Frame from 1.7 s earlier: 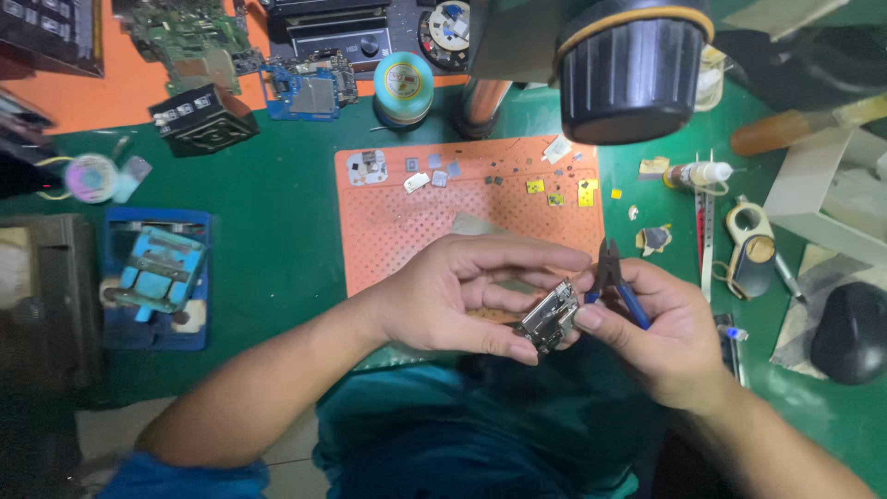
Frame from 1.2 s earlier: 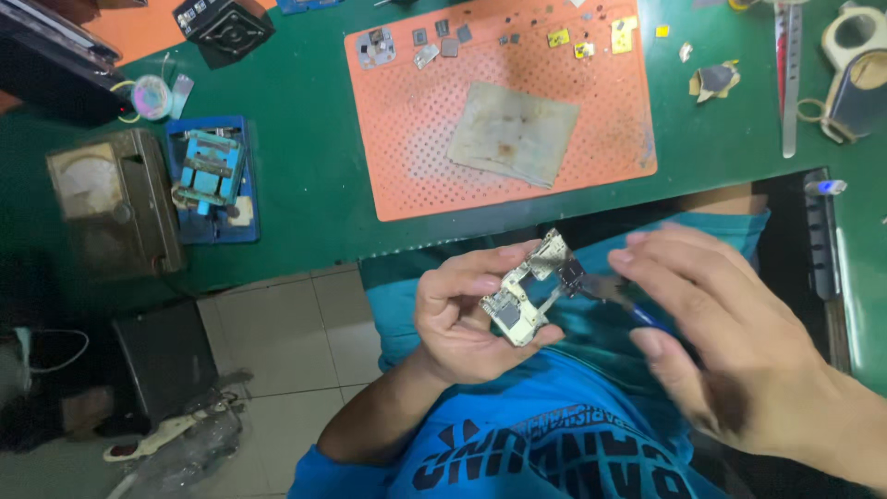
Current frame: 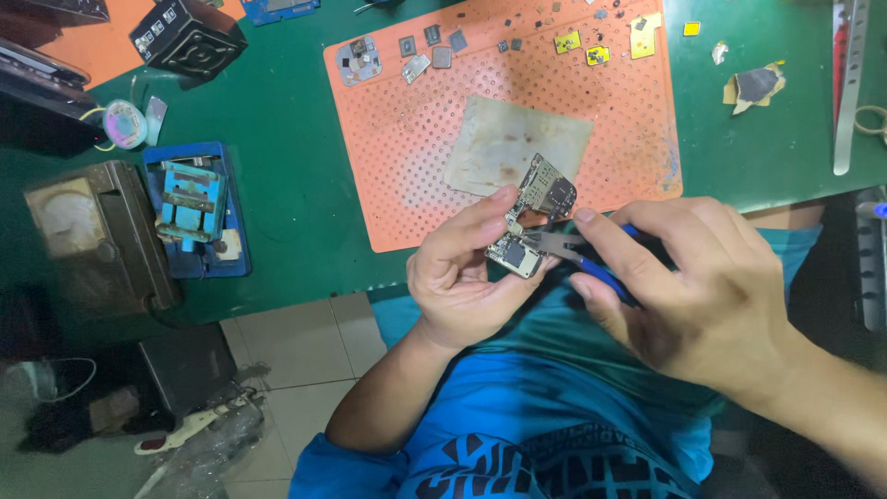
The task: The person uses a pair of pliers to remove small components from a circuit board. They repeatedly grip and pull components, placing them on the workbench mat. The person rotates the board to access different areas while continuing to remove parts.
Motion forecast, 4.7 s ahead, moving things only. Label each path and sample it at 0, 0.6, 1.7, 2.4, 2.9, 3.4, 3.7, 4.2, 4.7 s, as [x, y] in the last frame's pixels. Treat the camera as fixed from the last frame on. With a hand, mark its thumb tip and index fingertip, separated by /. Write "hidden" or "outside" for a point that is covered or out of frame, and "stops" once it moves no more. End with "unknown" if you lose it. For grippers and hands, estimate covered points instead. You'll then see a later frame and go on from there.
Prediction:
small phone circuit board: [529, 218] [528, 213] [530, 214] [530, 213] [536, 216] [560, 303] [537, 282] [540, 287] [542, 296]
blue-handled cutting pliers: [582, 254] [582, 255] [582, 259] [581, 255] [588, 258] [632, 307] [630, 308] [592, 309] [592, 317]
left hand: [552, 267]/[497, 231] [557, 253]/[500, 234] [556, 251]/[501, 235] [557, 240]/[504, 232] [562, 247]/[517, 236] [575, 350]/[550, 280] [557, 332]/[503, 280] [564, 335]/[505, 288] [570, 340]/[511, 295]
right hand: [579, 276]/[586, 220] [577, 275]/[585, 223] [582, 276]/[586, 223] [581, 273]/[587, 221] [593, 266]/[597, 236] [641, 322]/[603, 305] [644, 339]/[639, 256] [597, 337]/[610, 267] [600, 337]/[601, 297]

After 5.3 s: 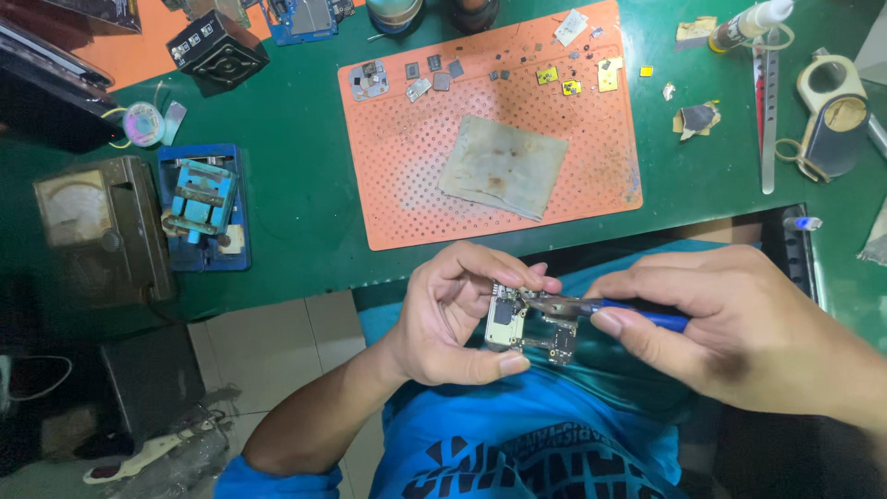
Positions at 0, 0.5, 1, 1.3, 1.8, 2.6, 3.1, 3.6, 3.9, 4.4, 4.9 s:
small phone circuit board: [529, 323] [514, 314] [500, 308] [503, 308] [497, 179] [487, 139] [469, 159] [466, 166] [475, 160] [475, 167] [470, 165]
blue-handled cutting pliers: [593, 308] [600, 299] [576, 300] [578, 306] [586, 188] [548, 160] [543, 174] [550, 184] [544, 179] [550, 184] [554, 186]
left hand: [518, 365]/[511, 285] [496, 341]/[517, 261] [482, 339]/[504, 255] [489, 337]/[508, 257] [484, 180]/[518, 125] [480, 163]/[503, 91] [466, 145]/[500, 116] [460, 153]/[501, 129] [485, 156]/[518, 109] [482, 146]/[520, 174] [480, 146]/[496, 197]
right hand: [603, 327]/[588, 301] [606, 329]/[593, 283] [579, 329]/[582, 269] [580, 331]/[580, 282] [603, 201]/[578, 180] [559, 166]/[533, 167] [553, 180]/[538, 183] [561, 188]/[546, 190] [548, 190]/[532, 180] [555, 194]/[539, 181] [562, 194]/[547, 183]

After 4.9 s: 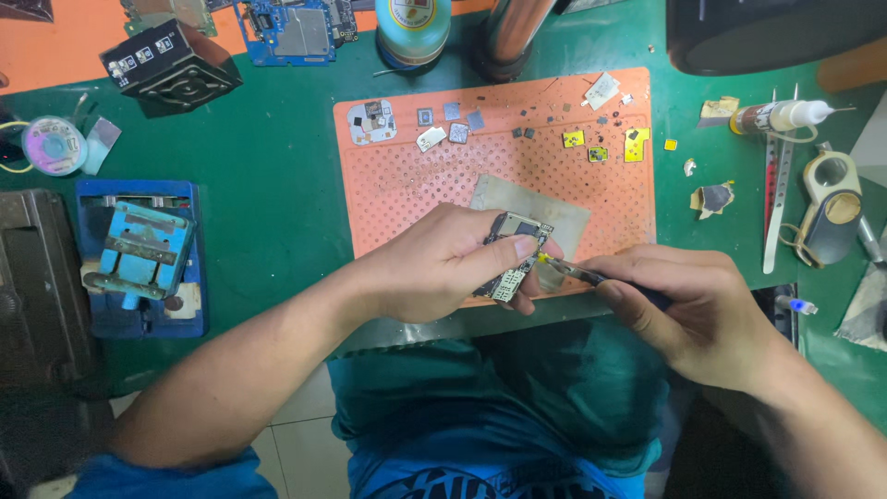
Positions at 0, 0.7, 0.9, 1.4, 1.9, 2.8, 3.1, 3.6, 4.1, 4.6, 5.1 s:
small phone circuit board: [511, 258] [521, 267] [532, 277] [557, 277] [552, 268] [568, 270] [569, 273] [564, 289] [541, 259] [435, 158] [472, 207]
blue-handled cutting pliers: [595, 279] [610, 276] [629, 283] [628, 285] [630, 266] [615, 267] [609, 265] [591, 272] [633, 251] [539, 267] [726, 175]
left hand: [531, 244]/[536, 292] [537, 244]/[575, 253] [522, 241]/[586, 243] [533, 295]/[580, 230] [539, 270]/[569, 222] [546, 295]/[565, 226] [552, 301]/[575, 228] [554, 318]/[578, 251] [536, 269]/[562, 210] [406, 121]/[447, 54] [439, 160]/[508, 135]
right hand: [606, 292]/[584, 273] [620, 289]/[588, 273] [640, 293]/[609, 275] [647, 299]/[596, 276] [631, 279]/[621, 253] [623, 290]/[601, 268] [612, 285]/[597, 272] [593, 290]/[595, 295] [623, 264]/[633, 242] [547, 270]/[542, 244] [725, 194]/[737, 166]

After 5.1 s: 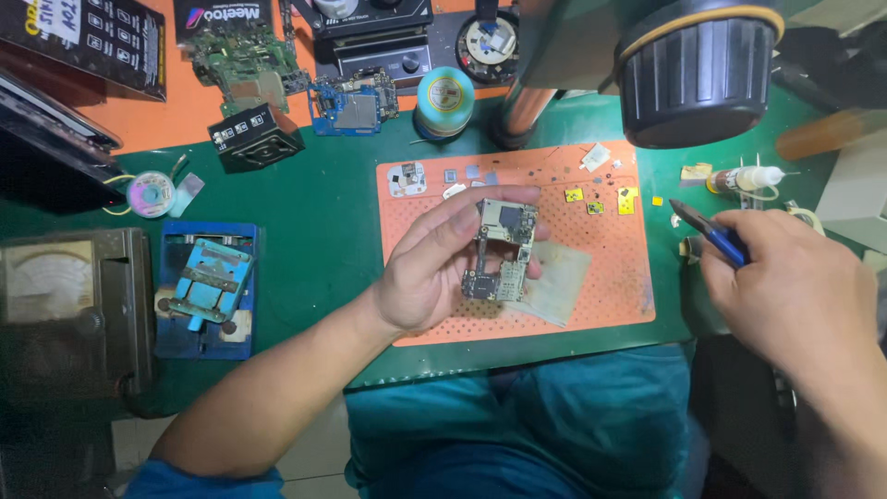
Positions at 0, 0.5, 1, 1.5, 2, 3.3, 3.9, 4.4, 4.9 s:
small phone circuit board: [500, 251] [516, 278] [543, 293] [552, 301] [552, 305] [561, 297] [562, 305] [562, 297] [565, 296]
blue-handled cutting pliers: [712, 233] [729, 221] [675, 280] [601, 298] [609, 303] [605, 296] [621, 300] [610, 295] [605, 298]
left hand: [476, 215]/[527, 198] [493, 251]/[542, 227] [515, 302]/[550, 232] [528, 329]/[553, 247] [526, 310]/[561, 250] [541, 352]/[552, 257] [537, 342]/[560, 253] [541, 351]/[554, 254] [544, 351]/[557, 257]
right hand: [713, 249]/[721, 226] [733, 240]/[745, 218] [686, 299]/[661, 258] [602, 318]/[598, 274] [619, 320]/[585, 301] [605, 311]/[610, 275] [628, 319]/[596, 296] [612, 310]/[608, 278] [603, 315]/[616, 293]

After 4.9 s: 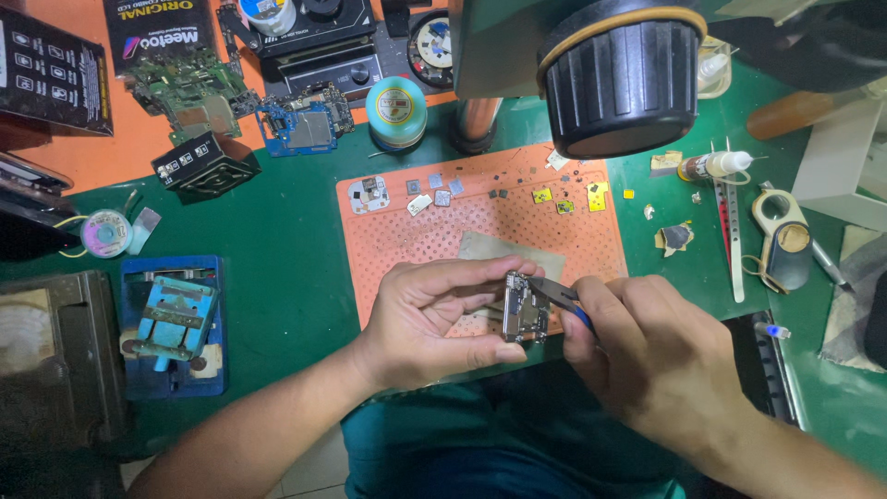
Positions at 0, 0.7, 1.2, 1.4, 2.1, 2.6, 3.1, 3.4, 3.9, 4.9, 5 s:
left hand: [508, 368]/[515, 266] [483, 345]/[511, 258] [490, 362]/[514, 266] [490, 360]/[514, 266] [484, 339]/[513, 259] [498, 356]/[515, 264] [501, 356]/[517, 270] [497, 352]/[512, 265] stops
right hand: [570, 321]/[583, 296] [585, 332]/[566, 301] [571, 327]/[575, 289] [574, 327]/[579, 300] [585, 325]/[559, 316] [571, 317]/[575, 280] [577, 325]/[572, 297] [580, 322]/[558, 293] [579, 320]/[558, 291] [575, 321]/[549, 294] [572, 324]/[546, 299]

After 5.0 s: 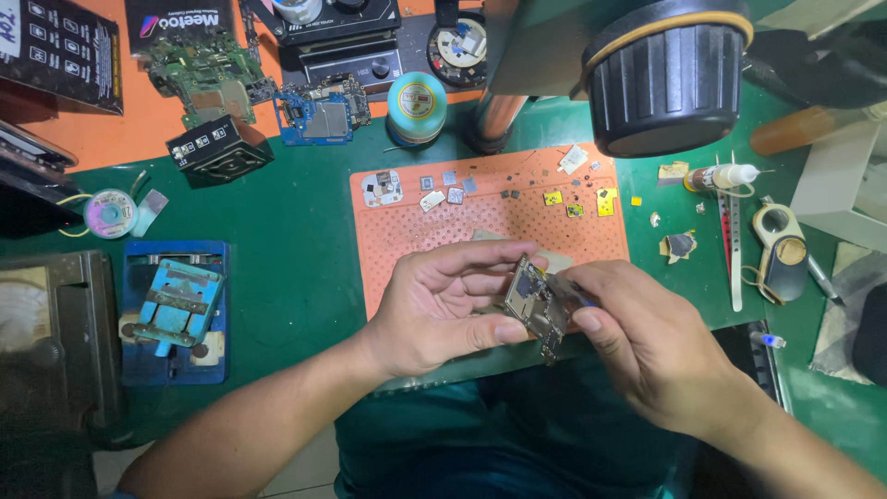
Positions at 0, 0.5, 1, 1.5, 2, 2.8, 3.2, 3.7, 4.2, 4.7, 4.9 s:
left hand: [517, 340]/[527, 250] [524, 352]/[533, 257] [528, 361]/[539, 268] [518, 336]/[533, 254] [523, 344]/[533, 255] [528, 347]/[540, 259] [519, 332]/[533, 255] [504, 311]/[533, 256] [525, 339]/[537, 261] stops
right hand: [590, 318]/[561, 295] [586, 321]/[573, 291] [580, 318]/[584, 301] [586, 313]/[564, 292] [584, 313]/[574, 288] [585, 310]/[577, 289] [586, 308]/[570, 298] [586, 310]/[580, 294] [577, 307]/[574, 290] [584, 310]/[571, 301] [583, 304]/[564, 301]

